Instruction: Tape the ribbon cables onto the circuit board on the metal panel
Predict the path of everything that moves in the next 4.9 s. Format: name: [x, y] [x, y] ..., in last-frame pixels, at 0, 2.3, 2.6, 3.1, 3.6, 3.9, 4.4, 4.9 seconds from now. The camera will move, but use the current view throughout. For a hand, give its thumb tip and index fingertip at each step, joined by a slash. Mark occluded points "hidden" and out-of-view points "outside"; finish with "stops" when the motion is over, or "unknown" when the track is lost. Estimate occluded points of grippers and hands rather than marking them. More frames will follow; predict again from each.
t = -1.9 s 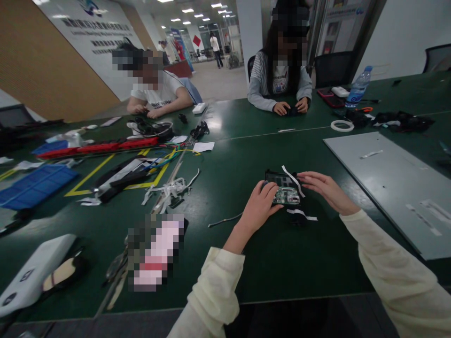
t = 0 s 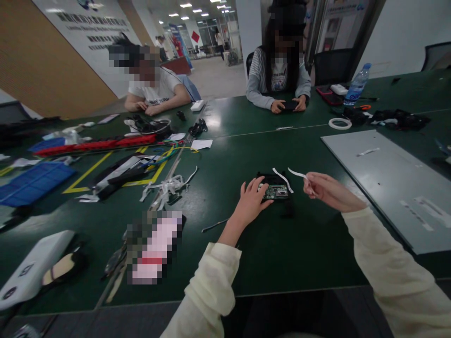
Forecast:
grey metal panel: [393, 183] [393, 183] [393, 183] [393, 183] [393, 183] [393, 183] [393, 183] [405, 188]
white tape strip: [297, 174] [251, 217] [252, 216] [248, 212] stops
white tape strip: [368, 151] [374, 136] [283, 159] [244, 200] [247, 200] [246, 200] [252, 200] [254, 199]
grey ribbon cable: [216, 225] [216, 225] [216, 225] [216, 225] [216, 225] [216, 225] [216, 225] [213, 239]
right hand: [307, 178]/[308, 187] [379, 129]/[368, 125] [295, 167]/[291, 162] [254, 205]/[248, 205] [261, 217]/[251, 201] [258, 217]/[251, 201] [352, 163]/[369, 154] [346, 175]/[356, 167]

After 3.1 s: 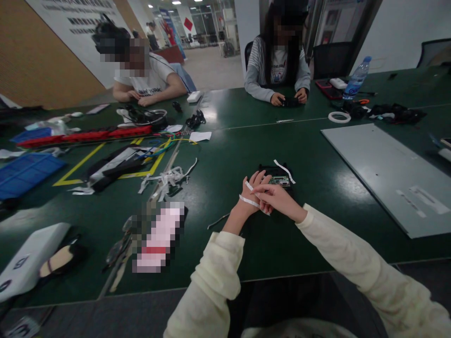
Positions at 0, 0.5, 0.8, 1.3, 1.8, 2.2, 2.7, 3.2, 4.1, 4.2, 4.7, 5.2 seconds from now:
circuit board in black bracket: [278, 180] [278, 181] [277, 181] [277, 181] [278, 182] [283, 172] [283, 168] [283, 170] [287, 179] stops
grey metal panel: [391, 172] [391, 172] [391, 172] [391, 172] [395, 173] [363, 178] [319, 183] [299, 184] [285, 191] stops
white tape strip: [249, 202] [250, 201] [249, 201] [251, 200] [251, 199] [250, 195] [248, 192] [249, 191] [259, 195] [260, 195] [261, 197] [274, 185]
white tape strip: [249, 187] [252, 187] [251, 186] [255, 189] [256, 188] [255, 183] [254, 179] [255, 178] [266, 186] [266, 186] [267, 187] [279, 175]
grey ribbon cable: [220, 220] [220, 220] [220, 220] [220, 220] [216, 227] [225, 221] [237, 213] [247, 206] hidden hidden hidden hidden
left hand: [269, 199]/[271, 179] [271, 192]/[272, 177] [271, 191]/[271, 177] [273, 192]/[270, 176] [277, 193]/[269, 178] [277, 186]/[271, 168] [278, 182]/[270, 163] [278, 184]/[272, 166] [285, 191]/[277, 174] [285, 191]/[277, 175] [288, 189]/[277, 170] [293, 173]/[291, 162]
right hand: [257, 194]/[251, 194] [265, 206]/[254, 191] [262, 205]/[253, 190] [352, 154]/[368, 146] [345, 166]/[354, 159] [322, 184]/[325, 169] [298, 209]/[290, 187] [326, 181]/[322, 171] [323, 178]/[320, 165] [323, 178]/[320, 165] [322, 178]/[320, 165] [310, 182]/[303, 171]

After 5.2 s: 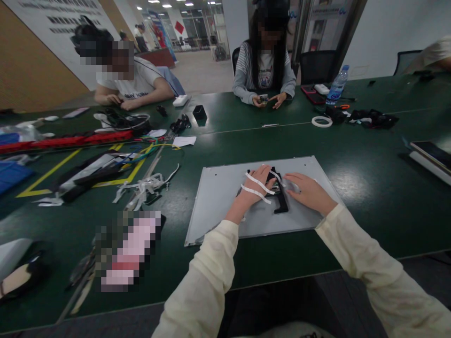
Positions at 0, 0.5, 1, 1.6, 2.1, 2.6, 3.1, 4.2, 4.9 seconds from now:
white tape strip: [255, 193] [255, 194] [256, 193] [257, 191] [254, 192] [257, 195] [258, 197] [266, 219] [258, 196]
white tape strip: [259, 183] [260, 184] [261, 184] [261, 182] [258, 183] [262, 182] [282, 175] [285, 199] [282, 200]
left hand: [273, 180]/[272, 169] [272, 181]/[271, 171] [270, 181]/[271, 172] [273, 182]/[270, 171] [273, 181]/[269, 170] [273, 176]/[272, 162] [266, 171]/[268, 161] [277, 200]/[274, 205] [268, 180]/[270, 172]
right hand: [289, 189]/[283, 178] [291, 188]/[285, 186] [289, 190]/[281, 186] [295, 194]/[285, 190] [291, 196]/[285, 197] [290, 188]/[286, 190] [296, 182]/[297, 190] [289, 197]/[298, 203] [291, 191]/[286, 182]

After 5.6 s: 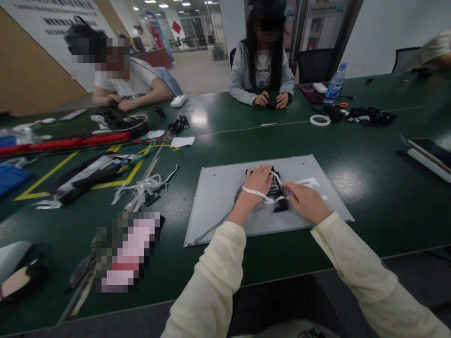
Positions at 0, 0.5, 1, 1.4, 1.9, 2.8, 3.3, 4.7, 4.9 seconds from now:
white tape strip: [257, 193] [260, 198] [259, 200] [250, 210] [251, 183] [238, 190] [237, 191] [228, 199] [232, 200]
grey ribbon cable: [221, 221] [221, 221] [221, 221] [221, 221] [235, 205] [229, 200] [229, 199] [227, 210] [227, 211]
left hand: [271, 176]/[273, 168] [279, 184]/[279, 175] [279, 181]/[276, 169] [270, 185]/[269, 173] [239, 198]/[246, 189] [228, 204]/[235, 192] [227, 197]/[230, 191] [224, 189]/[231, 190] [230, 190]/[236, 193]
right hand: [293, 195]/[285, 188] [293, 195]/[285, 189] [295, 190]/[289, 185] [268, 218]/[267, 212] [265, 194]/[263, 190] [247, 203]/[244, 199] [246, 205]/[243, 201] [237, 210]/[238, 197] [235, 213]/[234, 212]

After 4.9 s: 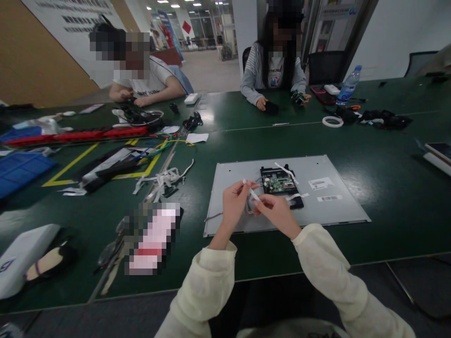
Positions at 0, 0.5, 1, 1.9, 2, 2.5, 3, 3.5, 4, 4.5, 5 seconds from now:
white tape strip: [252, 192] [256, 183] [253, 187] [249, 185] [249, 184] [249, 184] [247, 187] [247, 186] [249, 183] [247, 187] [249, 192]
grey ribbon cable: [249, 201] [249, 195] [245, 194] [242, 192] [243, 193] [245, 191] [245, 194] [248, 192] [245, 191] [249, 190] [250, 188]
left hand: [251, 182]/[255, 185] [253, 200]/[256, 186] [248, 197]/[252, 187] [244, 194]/[247, 185] [246, 194]/[248, 185] [244, 195]/[247, 183] [244, 195]/[249, 187] [245, 195]/[252, 188] [243, 196]/[244, 178] [243, 197]/[250, 185] [245, 196]/[250, 185]
right hand: [255, 203]/[253, 203] [260, 192]/[258, 184] [257, 192]/[255, 188] [253, 195]/[251, 190] [253, 195]/[251, 190] [254, 189]/[252, 186] [252, 196]/[248, 190] [252, 199]/[248, 194] [253, 194]/[249, 190] [251, 198]/[248, 194] [253, 204]/[248, 196]

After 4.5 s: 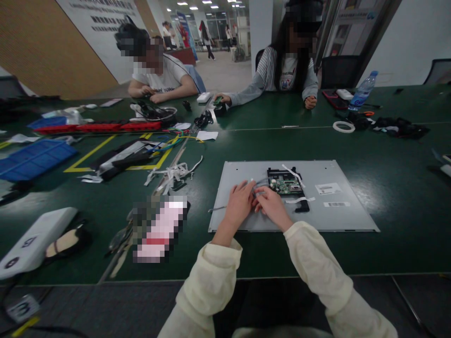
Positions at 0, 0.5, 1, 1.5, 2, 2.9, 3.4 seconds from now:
left hand: [249, 195]/[256, 184] [251, 194]/[256, 184] [250, 194]/[256, 184] [254, 195]/[257, 184] [259, 200]/[255, 179] [245, 176]/[250, 170] [249, 181]/[253, 175]
right hand: [257, 197]/[254, 193] [258, 203]/[254, 195] [257, 204]/[254, 194] [260, 213]/[257, 204] [302, 223]/[293, 209] [250, 221]/[242, 205] [250, 221]/[242, 205]

